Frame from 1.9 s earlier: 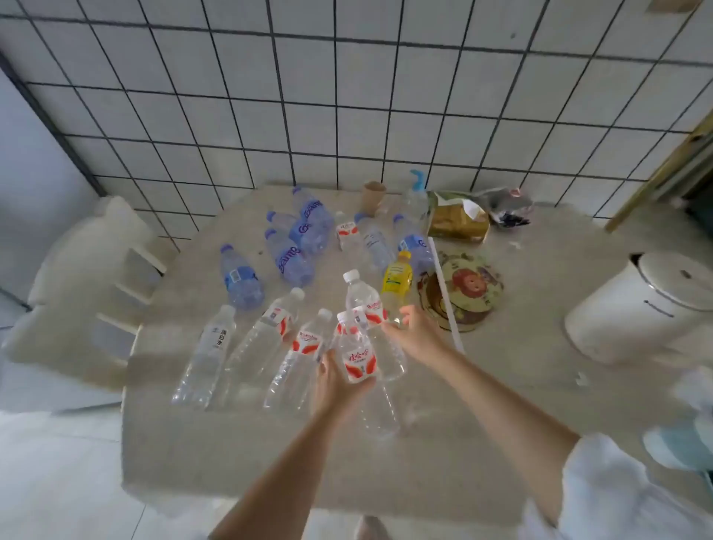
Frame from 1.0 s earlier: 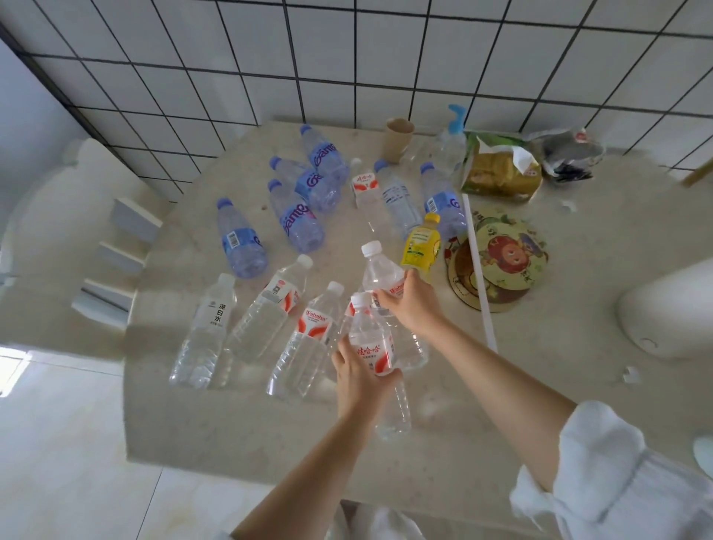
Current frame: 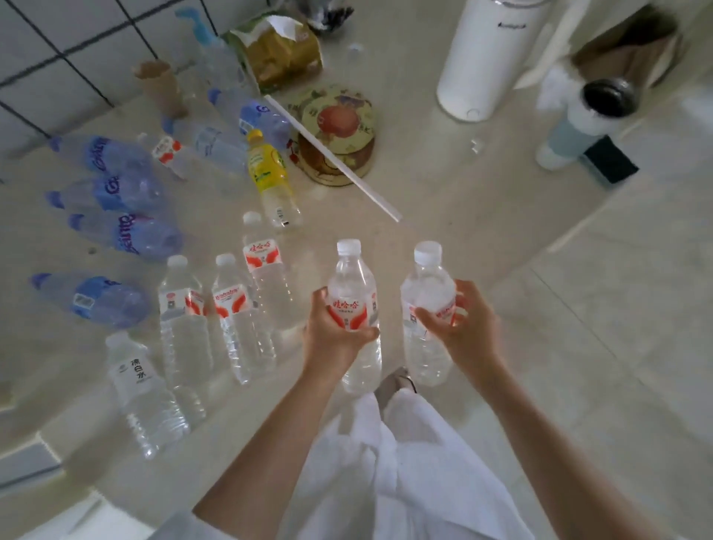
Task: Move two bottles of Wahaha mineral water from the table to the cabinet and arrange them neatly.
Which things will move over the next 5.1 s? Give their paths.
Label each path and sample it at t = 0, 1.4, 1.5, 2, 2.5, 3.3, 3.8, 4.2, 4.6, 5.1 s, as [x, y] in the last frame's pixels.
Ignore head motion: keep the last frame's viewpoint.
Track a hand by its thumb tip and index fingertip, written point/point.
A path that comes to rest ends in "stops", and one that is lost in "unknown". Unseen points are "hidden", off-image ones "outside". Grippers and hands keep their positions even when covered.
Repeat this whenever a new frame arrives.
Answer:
clear Wahaha bottle with red-white label: [353, 317] outside hidden hidden hidden hidden hidden hidden hidden hidden
left hand: [382, 330]/[344, 294] outside outside outside unknown
right hand: [412, 313]/[438, 288] outside outside outside unknown

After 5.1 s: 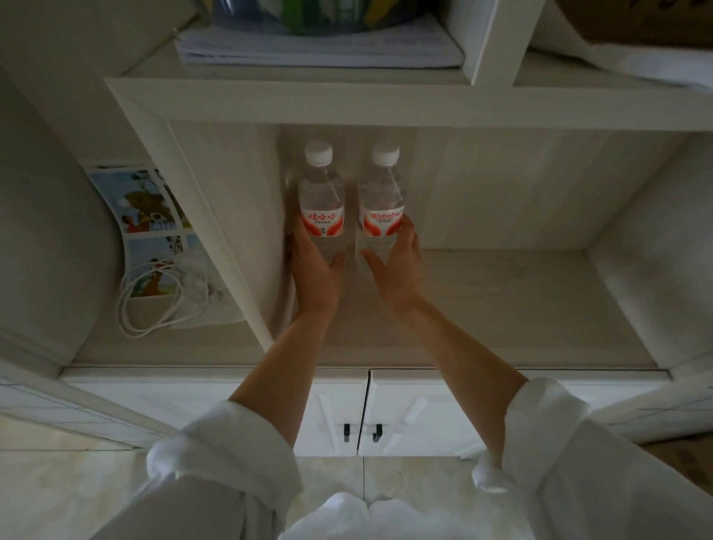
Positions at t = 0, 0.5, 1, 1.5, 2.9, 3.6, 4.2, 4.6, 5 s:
clear Wahaha bottle with red-white label: [323, 217] [324, 269] [324, 269] hidden hidden hidden hidden hidden hidden
clear Wahaha bottle with red-white label: [381, 216] [380, 257] [380, 257] hidden hidden hidden hidden hidden hidden
left hand: [349, 252]/[299, 213] [329, 301]/[286, 281] [332, 400]/[322, 382] outside unknown
right hand: [365, 251]/[399, 214] [369, 306]/[397, 275] [395, 389]/[390, 354] outside unknown

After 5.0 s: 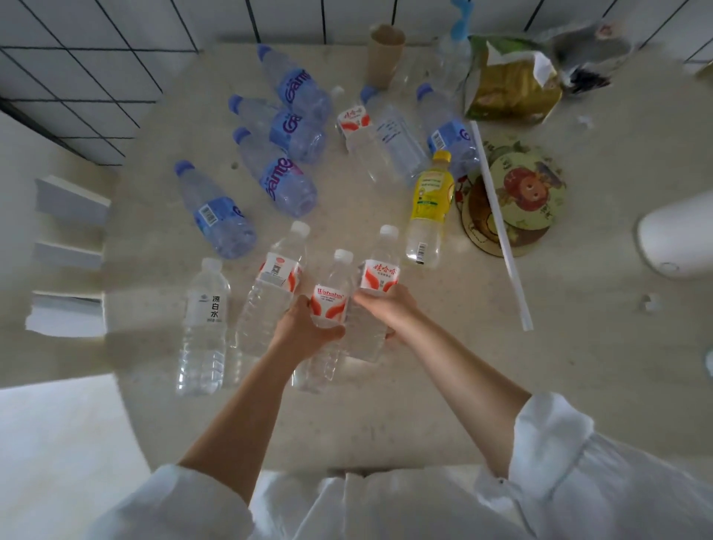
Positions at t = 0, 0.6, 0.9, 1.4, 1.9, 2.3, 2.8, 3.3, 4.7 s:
clear Wahaha bottle with red-white label: [324, 318] [328, 349] [361, 403] outside outside outside outside outside hidden
clear Wahaha bottle with red-white label: [375, 292] [385, 350] [420, 429] outside outside outside outside outside hidden
left hand: [348, 333]/[321, 314] [348, 370]/[321, 335] [373, 436]/[356, 383] outside outside outside outside outside unknown
right hand: [354, 291]/[368, 296] [355, 361]/[383, 350] [390, 444]/[425, 432] outside outside outside outside unknown

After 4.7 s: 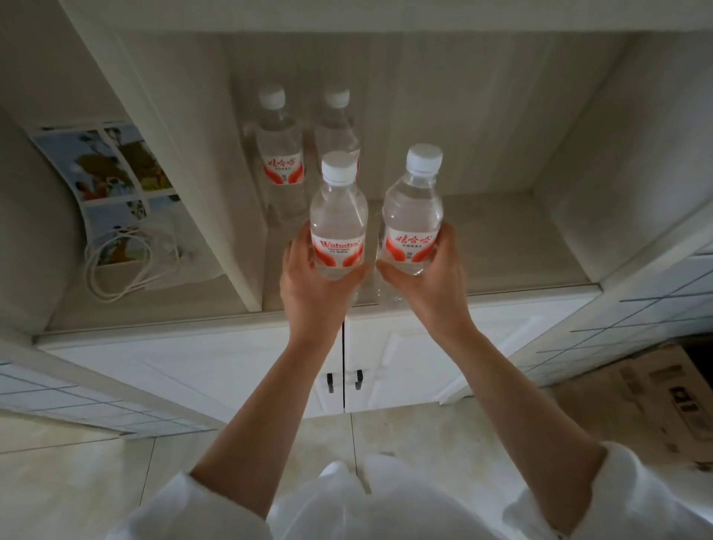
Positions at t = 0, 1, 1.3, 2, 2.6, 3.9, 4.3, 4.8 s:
clear Wahaha bottle with red-white label: [339, 239] [364, 223] [392, 196] [389, 166] [388, 162] hidden hidden hidden
clear Wahaha bottle with red-white label: [409, 232] [425, 228] [448, 204] [439, 167] [438, 163] hidden hidden hidden
left hand: [374, 259]/[323, 227] [391, 254]/[344, 219] [417, 225]/[370, 192] [405, 195]/[363, 163] [387, 226]/[363, 195] outside outside unknown
right hand: [373, 264]/[418, 224] [401, 260]/[443, 220] [422, 234]/[465, 196] [421, 196]/[459, 161] [430, 211]/[462, 186] outside outside unknown

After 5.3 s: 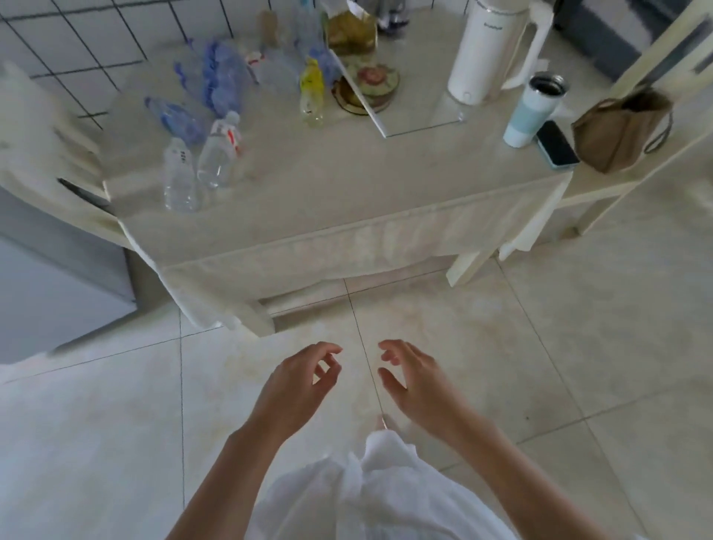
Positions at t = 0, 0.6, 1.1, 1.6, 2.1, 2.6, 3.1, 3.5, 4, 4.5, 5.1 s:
clear Wahaha bottle with red-white label: [219, 151] [219, 151] [219, 151] [219, 151] [225, 152] [226, 157] [226, 162] [240, 160] [259, 162] [304, 188] [450, 332]
clear Wahaha bottle with red-white label: [263, 71] [263, 71] [263, 71] [263, 71] [263, 71] [262, 70] [264, 77] [274, 108] [305, 137] [357, 197] [497, 393]
left hand: [337, 364]/[341, 349] [265, 220]/[269, 211] [223, 136]/[218, 119] [221, 120]/[209, 110] [233, 130]/[212, 123] [234, 133]/[210, 134] [232, 148]/[210, 142] [248, 142]/[229, 142] [270, 148]/[253, 152] [312, 183]/[307, 175] [460, 350]/[465, 330]
right hand: [380, 367]/[380, 342] [305, 208]/[302, 195] [268, 114]/[269, 109] [264, 81]/[265, 79] [257, 64]/[264, 60] [256, 80]/[270, 56] [261, 78]/[274, 64] [260, 108]/[277, 109] [284, 139]/[304, 146] [327, 195]/[357, 205] [460, 372]/[511, 401]

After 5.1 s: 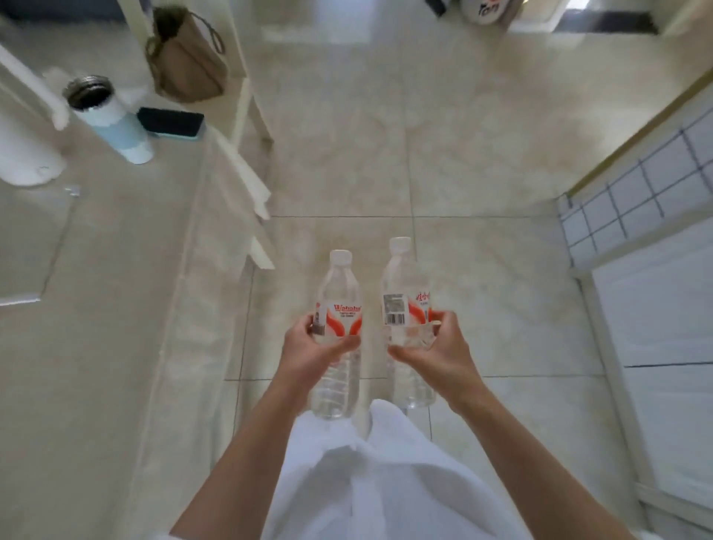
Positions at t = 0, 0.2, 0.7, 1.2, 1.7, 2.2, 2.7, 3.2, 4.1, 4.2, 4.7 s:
clear Wahaha bottle with red-white label: [338, 333] [434, 317] [606, 285] outside outside outside outside outside outside outside outside
clear Wahaha bottle with red-white label: [408, 323] [507, 325] [696, 325] outside outside outside outside outside outside outside outside
left hand: [362, 341]/[342, 323] [466, 330]/[445, 310] [648, 302]/[627, 281] outside outside outside outside outside outside outside outside
right hand: [382, 351]/[417, 315] [482, 347]/[522, 319] [663, 319]/[712, 324] outside outside outside outside outside outside outside outside

